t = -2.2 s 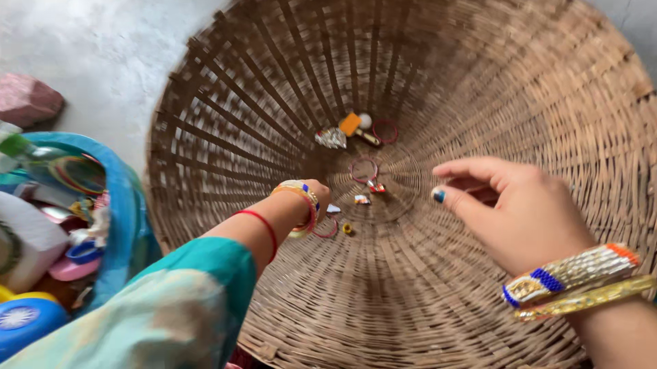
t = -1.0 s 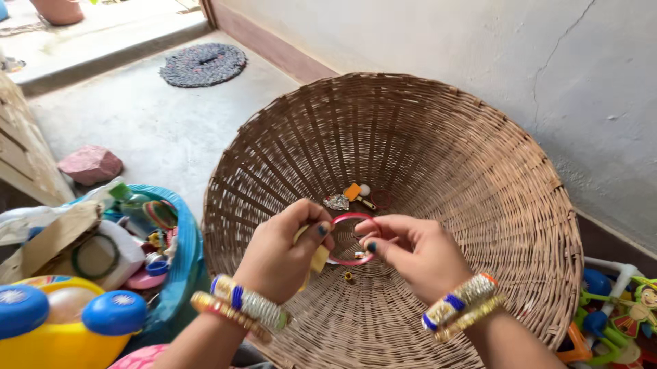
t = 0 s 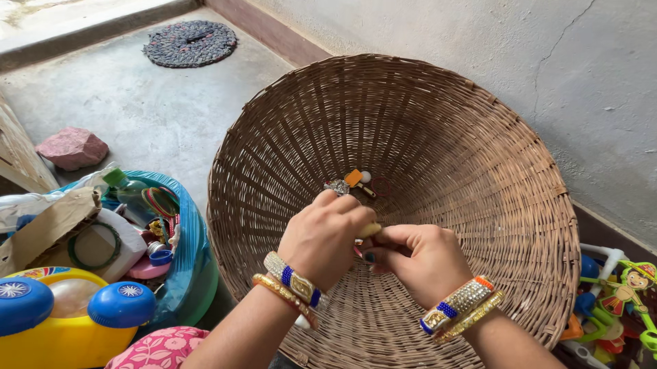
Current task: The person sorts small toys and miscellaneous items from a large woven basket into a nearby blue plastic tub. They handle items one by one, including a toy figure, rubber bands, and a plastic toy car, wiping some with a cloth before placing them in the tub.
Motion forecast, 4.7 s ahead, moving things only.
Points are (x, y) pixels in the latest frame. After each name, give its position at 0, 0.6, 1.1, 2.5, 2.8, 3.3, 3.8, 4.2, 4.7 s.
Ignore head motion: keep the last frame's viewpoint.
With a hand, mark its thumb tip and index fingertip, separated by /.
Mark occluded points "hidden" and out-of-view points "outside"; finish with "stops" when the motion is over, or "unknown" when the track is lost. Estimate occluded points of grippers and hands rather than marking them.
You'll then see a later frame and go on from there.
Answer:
red bangle: (361, 247) (374, 236) (385, 229) outside outside outside outside hidden hidden
yellow cloth: (369, 231) (376, 218) (369, 216) (654, 337) (637, 331) (616, 324) (593, 303) (574, 285) (548, 261)
left hand: (351, 236)/(367, 223) (364, 226)/(373, 211) (356, 226)/(374, 209) (636, 329)/(652, 305) (649, 357)/(652, 329) (617, 324)/(616, 310) outside outside (555, 268)/(560, 254)
right hand: (373, 250)/(366, 238) (382, 254)/(379, 244) (398, 236)/(392, 230) outside outside outside outside outside outside

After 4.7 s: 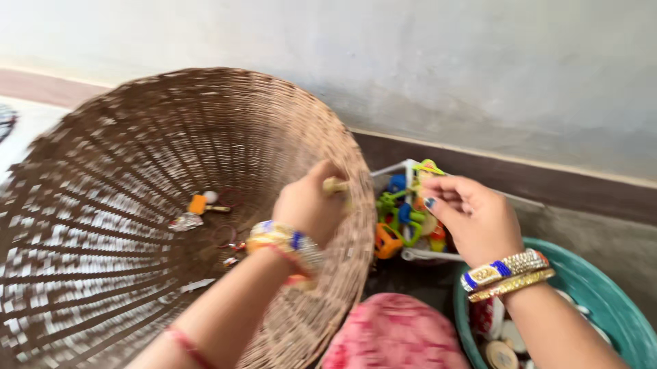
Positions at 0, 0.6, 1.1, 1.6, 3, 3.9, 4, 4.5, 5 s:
red and white patterned bangle: (219, 233) (219, 233) (219, 233) (239, 221) (133, 214) outside outside outside outside
yellow cloth: (336, 189) (244, 253) (206, 280) hidden (95, 285) hidden hidden hidden (93, 246)
left hand: (341, 192)/(342, 178) (167, 266)/(157, 281) (236, 259)/(239, 260) (226, 221)/(224, 215) (100, 243)/(102, 237) outside outside outside (86, 257)/(99, 236)
right hand: (432, 202)/(426, 184) (282, 193)/(278, 181) (283, 215)/(282, 207) (269, 210)/(265, 194) (178, 210)/(168, 208) (129, 258)/(114, 239) (131, 255)/(113, 237) (161, 234)/(154, 216) (245, 192)/(244, 179)

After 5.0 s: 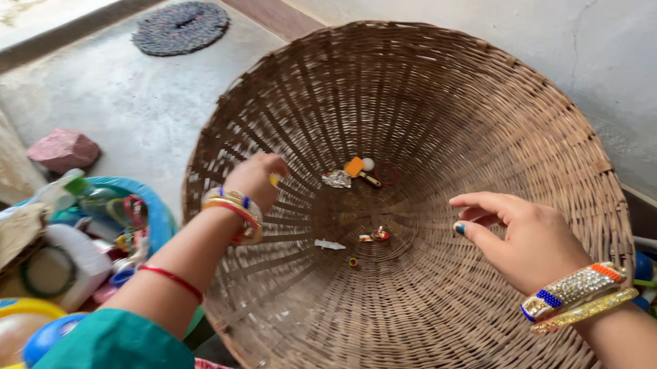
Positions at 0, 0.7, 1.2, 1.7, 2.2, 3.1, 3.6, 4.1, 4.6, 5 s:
pinkish-red bangle: (387, 173) (387, 173) (391, 183) (441, 250) (435, 287) (394, 259) outside outside hidden hidden
yellow cloth: (274, 180) (350, 207) (353, 220) (360, 259) (355, 301) (337, 298) hidden hidden hidden (37, 236)
left hand: (266, 187)/(281, 174) (383, 216)/(386, 205) (381, 184)/(383, 182) (392, 232)/(396, 223) (388, 249)/(391, 246) (365, 233)/(366, 224) outside (88, 202)/(80, 190) (128, 180)/(118, 167) (136, 220)/(143, 199)
right hand: (458, 222)/(457, 203) (502, 294)/(491, 254) (476, 263)/(472, 228) (454, 260)/(438, 233) (458, 273)/(444, 254) (451, 233)/(443, 213) (304, 257)/(295, 221) (157, 271)/(147, 228) (251, 241)/(248, 208) (344, 238)/(332, 198)

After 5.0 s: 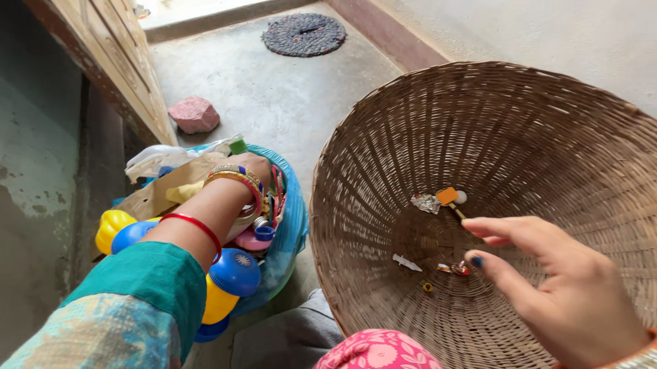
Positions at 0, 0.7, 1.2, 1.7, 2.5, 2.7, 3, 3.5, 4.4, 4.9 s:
yellow cloth: (187, 192) (392, 229) (415, 250) (431, 264) (474, 304) (451, 333) (435, 236) (496, 254) (472, 260) (475, 254)
yellow toy frying pan: (454, 207) (454, 207) (454, 207) (453, 200) (579, 229) (586, 262) (570, 260) (554, 281) (583, 284) (583, 274)
orange square plastic piece: (447, 196) (447, 196) (447, 196) (462, 203) (512, 232) stops
left hand: (257, 198)/(263, 181) (391, 211)/(402, 211) (432, 251)/(434, 229) (436, 236)/(437, 231) (480, 255)/(465, 228) (486, 287)/(479, 253) (424, 223)/(431, 209) (518, 265)/(507, 250) (462, 236)/(472, 234) (483, 233)/(471, 232)
right hand: (482, 261)/(476, 223) (581, 288)/(580, 269) (545, 306)/(538, 288) (540, 299)/(535, 286) (518, 279)/(500, 261) (503, 269)/(480, 263) (522, 279)/(512, 273) (511, 286)/(507, 279) (517, 277)/(507, 260) (524, 271)/(513, 253)

